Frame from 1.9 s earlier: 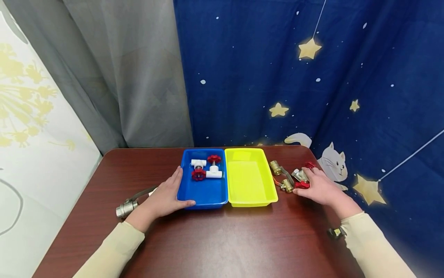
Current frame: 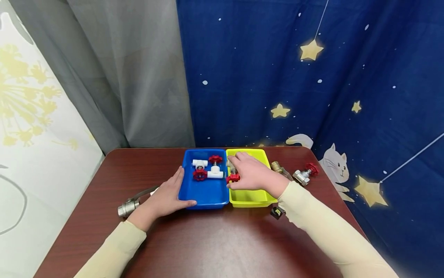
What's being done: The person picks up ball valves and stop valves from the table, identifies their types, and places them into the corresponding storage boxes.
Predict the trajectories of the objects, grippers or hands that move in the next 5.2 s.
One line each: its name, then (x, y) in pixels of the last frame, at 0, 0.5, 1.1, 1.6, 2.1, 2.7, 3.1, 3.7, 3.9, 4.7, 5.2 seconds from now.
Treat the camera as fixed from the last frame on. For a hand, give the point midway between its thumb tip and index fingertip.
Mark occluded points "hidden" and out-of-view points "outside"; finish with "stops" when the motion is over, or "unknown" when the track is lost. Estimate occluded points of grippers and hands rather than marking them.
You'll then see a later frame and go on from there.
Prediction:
beige stop valve with red handwheel: (234, 174) (216, 173) (200, 175) (197, 179) (195, 186) (194, 190) stops
right hand: (223, 172) (208, 175) (193, 178) (189, 180) (188, 189) (190, 195) (188, 194) (186, 193) (186, 192) (193, 181) (228, 166)

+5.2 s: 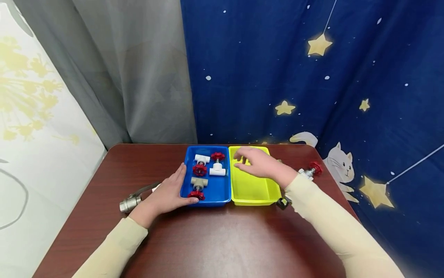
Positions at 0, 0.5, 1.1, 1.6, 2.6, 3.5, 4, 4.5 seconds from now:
right hand: (230, 164) (268, 159) (294, 154) (307, 155) (306, 167) (306, 171) stops

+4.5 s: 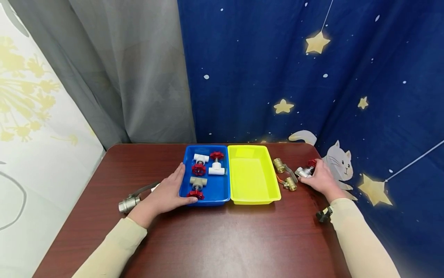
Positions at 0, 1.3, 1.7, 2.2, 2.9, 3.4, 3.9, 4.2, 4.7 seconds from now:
silver stop valve with red handwheel: (307, 171) (304, 163) (296, 161) (287, 160) (272, 161) (263, 163) (252, 164) (244, 167) (228, 172)
right hand: (304, 170) (300, 162) (293, 158) (284, 158) (268, 159) (258, 161) (248, 162) (239, 165) (224, 169)

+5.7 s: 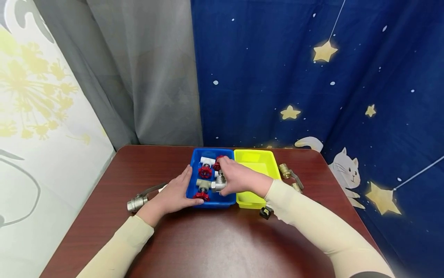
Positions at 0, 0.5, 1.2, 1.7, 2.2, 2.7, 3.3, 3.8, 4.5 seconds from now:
silver stop valve with red handwheel: (219, 178) (219, 184) (219, 189) stops
right hand: (214, 179) (215, 185) (214, 189) (213, 190) (213, 190) (213, 190) (213, 182) (245, 159) (287, 152)

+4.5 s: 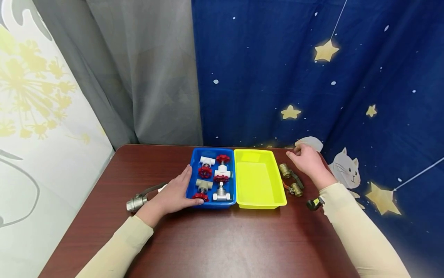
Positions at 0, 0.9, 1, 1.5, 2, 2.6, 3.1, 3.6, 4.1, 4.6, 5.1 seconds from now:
brass ball valve with gray lever: (287, 171) (285, 171) (285, 170) (285, 170) (285, 170) (284, 170) (285, 169) (287, 166) (287, 164) (287, 160) (282, 159)
right hand: (288, 152) (285, 170) (284, 172) (283, 174) (282, 174) (282, 172) (283, 172) (285, 171) (285, 168) (284, 161) (278, 160)

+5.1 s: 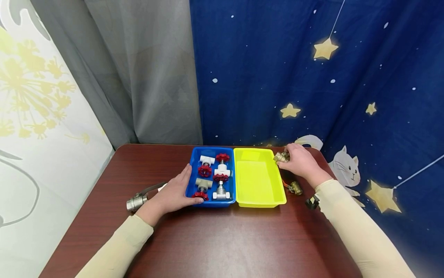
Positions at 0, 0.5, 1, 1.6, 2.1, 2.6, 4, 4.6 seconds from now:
brass ball valve with gray lever: (282, 158) (275, 158) (265, 159) (257, 160) (253, 161) (249, 161) (244, 165) (243, 167)
right hand: (278, 159) (271, 159) (262, 160) (253, 162) (249, 162) (245, 163) (240, 167) (239, 168)

